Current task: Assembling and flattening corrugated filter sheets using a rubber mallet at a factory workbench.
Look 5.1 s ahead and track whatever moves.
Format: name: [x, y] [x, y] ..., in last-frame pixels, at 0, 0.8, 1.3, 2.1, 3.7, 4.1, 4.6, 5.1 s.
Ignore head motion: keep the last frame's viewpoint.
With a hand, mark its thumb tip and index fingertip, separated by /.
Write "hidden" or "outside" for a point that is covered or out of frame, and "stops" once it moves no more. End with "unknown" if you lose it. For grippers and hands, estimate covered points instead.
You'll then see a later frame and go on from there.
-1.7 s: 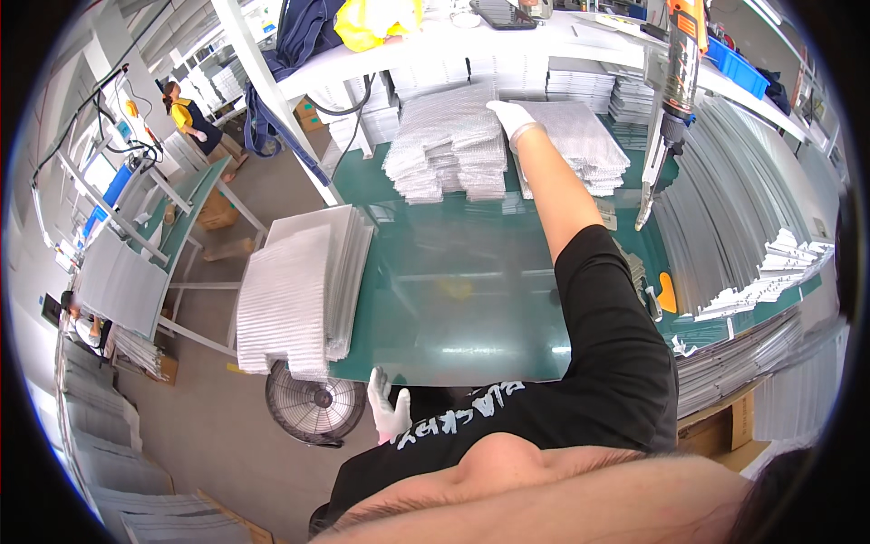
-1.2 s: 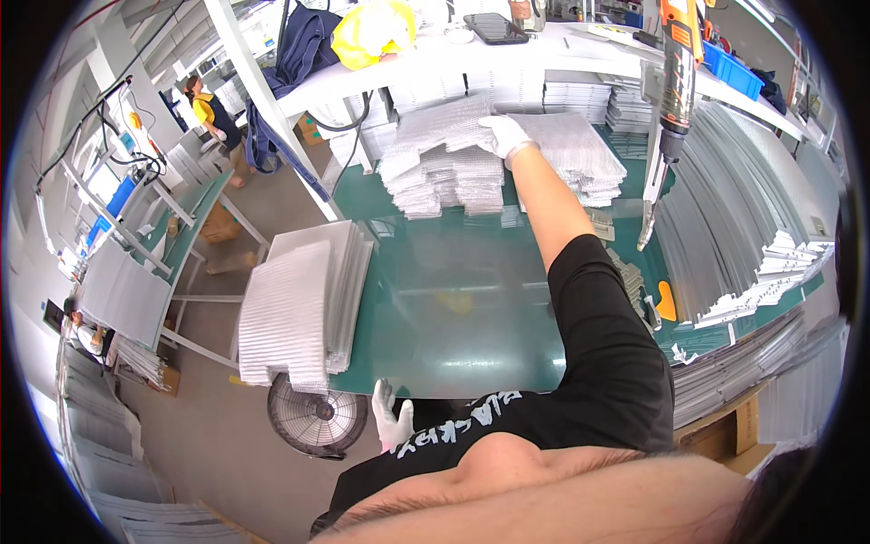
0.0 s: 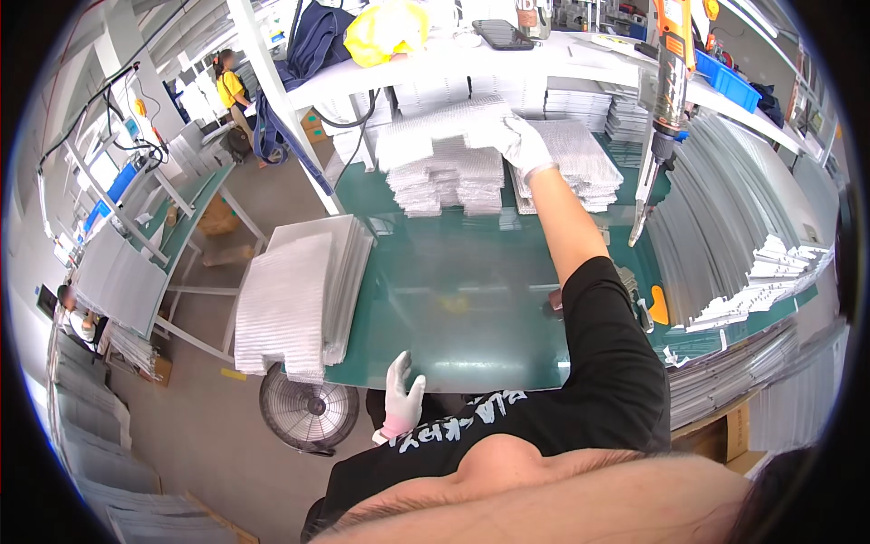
bunch of notched silver corrugated filter sheets: [444, 128] [444, 230] [453, 323] [449, 328] [446, 314] [441, 314] [441, 314] [457, 297]
red rubber mallet with wooden handle: [557, 302] [557, 302] [557, 302] [557, 302] [581, 269] [560, 295] [536, 305] [529, 294]
left hand: [421, 380]/[404, 353] [347, 336]/[364, 311] [397, 357]/[378, 335] [400, 318]/[366, 294] [502, 300]/[511, 279] [500, 298]/[506, 281] [493, 311]/[501, 291] [501, 296]/[502, 284]
right hand: [509, 118]/[501, 113] [545, 271]/[536, 236] [510, 362]/[522, 340] [532, 364]/[536, 347] [577, 320]/[566, 295] [579, 324]/[567, 298] [564, 356]/[557, 324] [583, 343]/[589, 305]

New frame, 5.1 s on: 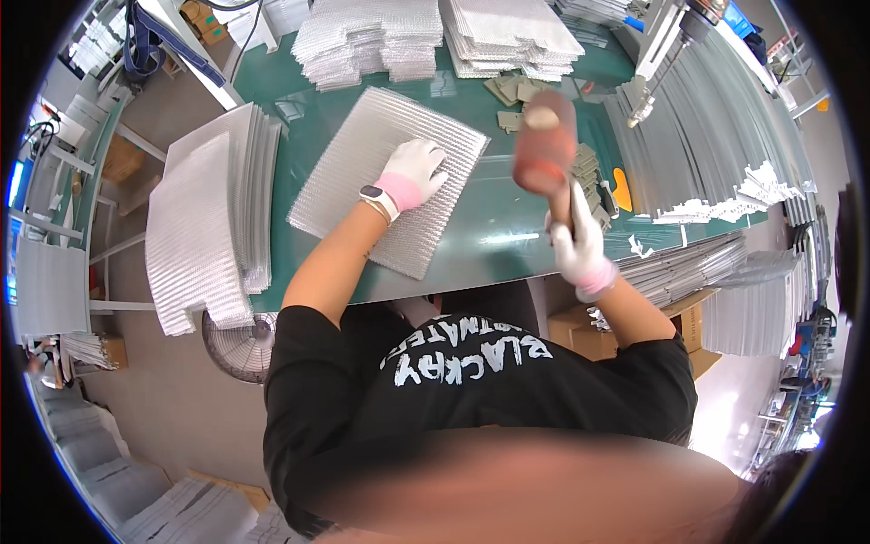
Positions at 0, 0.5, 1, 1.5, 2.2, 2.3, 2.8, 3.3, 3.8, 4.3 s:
bunch of notched silver corrugated filter sheets: [389, 180] [385, 179] [385, 179] [388, 159] [382, 188] [384, 207] [384, 193] stops
red rubber mallet with wooden handle: [559, 193] [490, 230] [479, 248] [528, 249] [547, 190] [559, 191] [570, 171] [519, 201] [555, 169] [513, 207]
left hand: [442, 174]/[441, 159] [438, 187]/[435, 170] [421, 216]/[426, 183] [436, 183]/[434, 155] [428, 192]/[411, 162] [435, 206]/[418, 175] [465, 186]/[471, 166] [455, 186]/[458, 162] stops
right hand: [550, 229]/[556, 185] [525, 254]/[508, 223] [502, 275]/[491, 237] [522, 270]/[518, 238] [554, 236]/[560, 192] [561, 234]/[569, 194] [570, 216]/[578, 175] [547, 225]/[532, 192] [558, 202]/[561, 161] [539, 237]/[530, 198]

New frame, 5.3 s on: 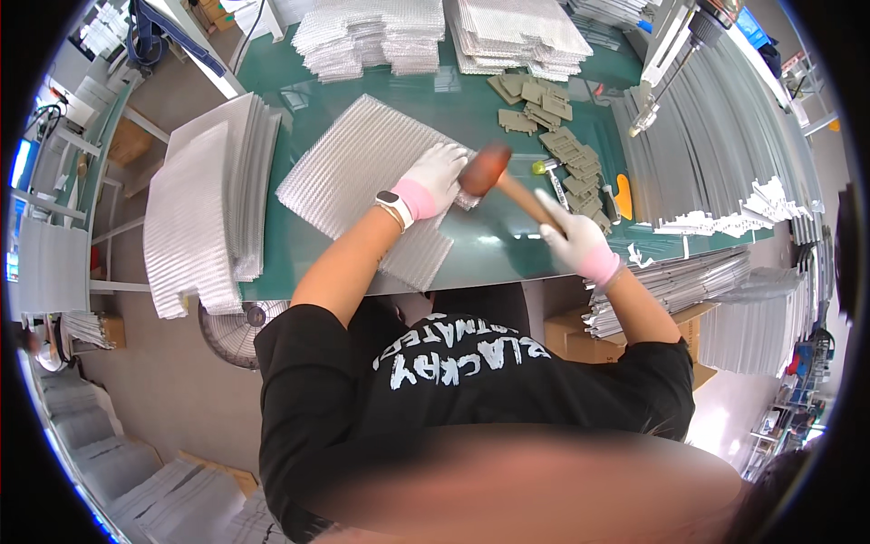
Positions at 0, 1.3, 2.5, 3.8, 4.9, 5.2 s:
bunch of notched silver corrugated filter sheets: [379, 186] [382, 170] [381, 164] [380, 160] [393, 148] [388, 150]
red rubber mallet with wooden handle: [521, 197] [554, 181] [490, 257] [533, 211] [502, 220] [483, 224]
left hand: [457, 182]/[467, 156] [465, 155]/[469, 121] [422, 202]/[420, 169] [447, 243]/[443, 196] [422, 221]/[417, 219] [414, 219]/[412, 211]
right hand: [542, 237]/[536, 198] [575, 231]/[580, 184] [522, 280]/[509, 247] [544, 250]/[546, 217] [522, 259]/[526, 221] [511, 254]/[504, 217]

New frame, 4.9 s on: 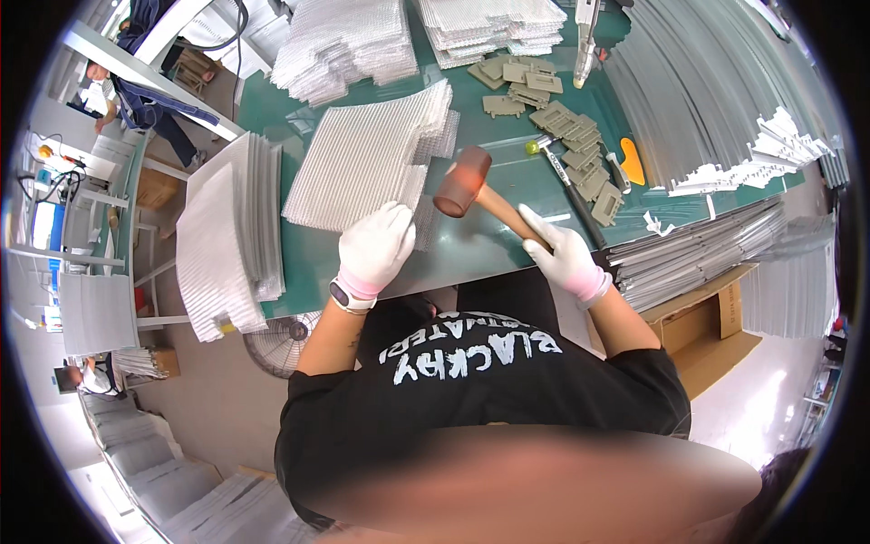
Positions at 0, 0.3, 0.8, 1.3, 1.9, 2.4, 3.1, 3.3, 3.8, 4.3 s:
bunch of notched silver corrugated filter sheets: [371, 160] [368, 163] [365, 170] [371, 169] [391, 194] [391, 196] [374, 202] [377, 201] [389, 182] [392, 169]
red rubber mallet with wooden handle: [499, 208] [479, 216] [564, 249] [542, 247] [584, 150] [518, 186] [527, 171] [530, 107] [549, 169] [503, 205]
left hand: [412, 224]/[406, 222] [404, 223]/[400, 215] [438, 247]/[430, 238] [444, 230]/[456, 185] [444, 156]/[449, 140] [442, 157]/[448, 141] [382, 292]/[374, 266] [419, 231]/[420, 195] [434, 207]/[435, 174] [432, 182]/[436, 156]
right hand: [526, 245]/[524, 206] [512, 242]/[499, 206] [598, 267]/[577, 240] [571, 271]/[549, 238] [576, 195]/[590, 150] [554, 210]/[539, 177] [550, 211]/[550, 178] [556, 164]/[552, 118] [555, 208]/[551, 169] [539, 234]/[524, 201]

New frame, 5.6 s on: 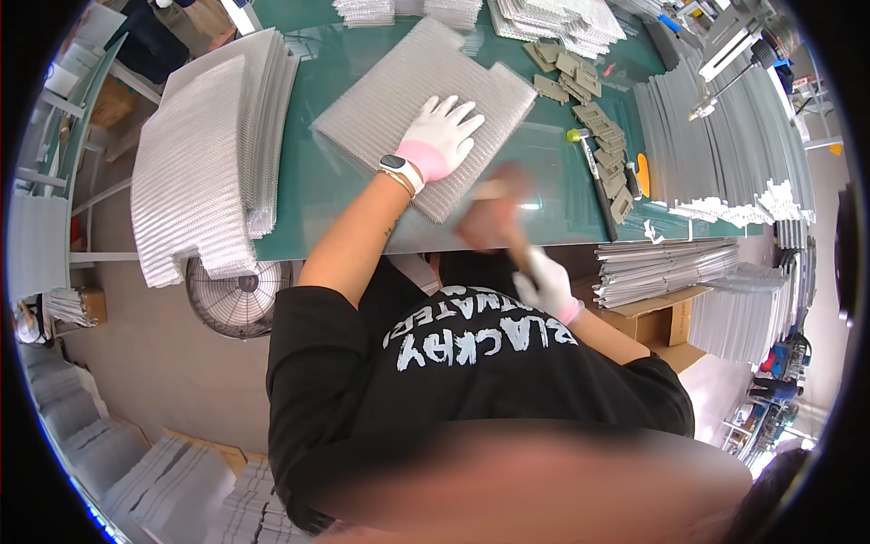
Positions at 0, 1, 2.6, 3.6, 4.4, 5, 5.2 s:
bunch of notched silver corrugated filter sheets: [423, 117] [422, 163] [420, 131] [421, 127] [420, 120] stops
red rubber mallet with wooden handle: [511, 239] [610, 176] [601, 161] [551, 219] [524, 229] [575, 191] [549, 239]
left hand: [468, 139]/[478, 116] [491, 186]/[505, 157] [489, 142]/[501, 126] [488, 139]/[500, 125] [473, 147]/[484, 126] [471, 159]/[473, 134] [473, 160]/[478, 131]
right hand: [513, 272]/[514, 238] [583, 217]/[592, 184] [595, 204]/[605, 166] [559, 249]/[562, 215] [535, 261]/[540, 226] [566, 246]/[572, 208] [539, 269]/[544, 238]

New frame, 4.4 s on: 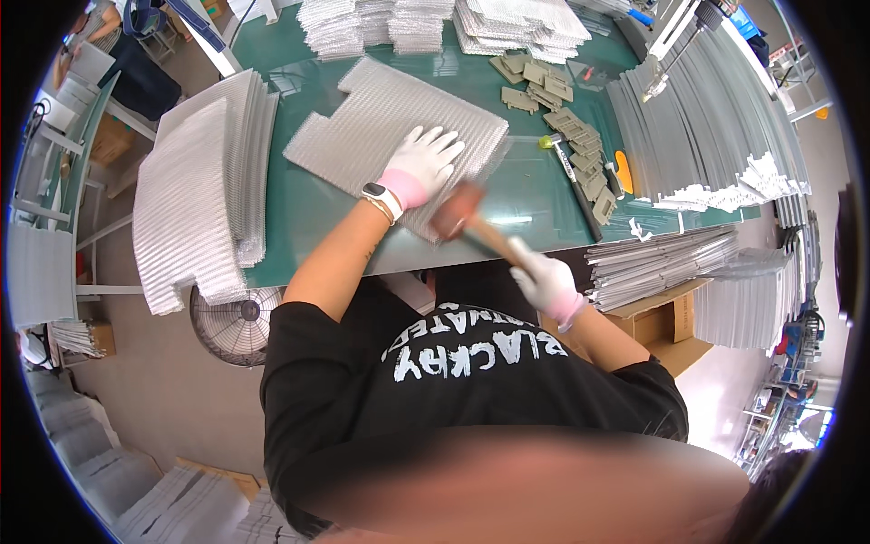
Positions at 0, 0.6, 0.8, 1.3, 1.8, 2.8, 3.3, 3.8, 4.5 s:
bunch of notched silver corrugated filter sheets: [397, 144] [397, 144] [400, 141] [399, 138] [399, 146] [415, 235] [350, 110] [415, 244] [411, 233]
red rubber mallet with wooden handle: [492, 239] [537, 197] [513, 247] [473, 262] [549, 190] [620, 258] stops
left hand: [449, 166]/[458, 144] [448, 177]/[448, 152] [450, 178]/[453, 149] [449, 175]/[452, 146] [443, 191]/[447, 163] [366, 309]/[363, 287] [306, 234]/[289, 201] [359, 302]/[358, 278] [357, 297]/[355, 276]
right hand: [519, 271]/[520, 236] [546, 253]/[549, 215] [522, 278]/[523, 247] [512, 291]/[500, 256] [557, 229]/[564, 198] [504, 257]/[484, 245] [485, 170]/[468, 145] [482, 173]/[470, 163] [491, 258]/[474, 249]

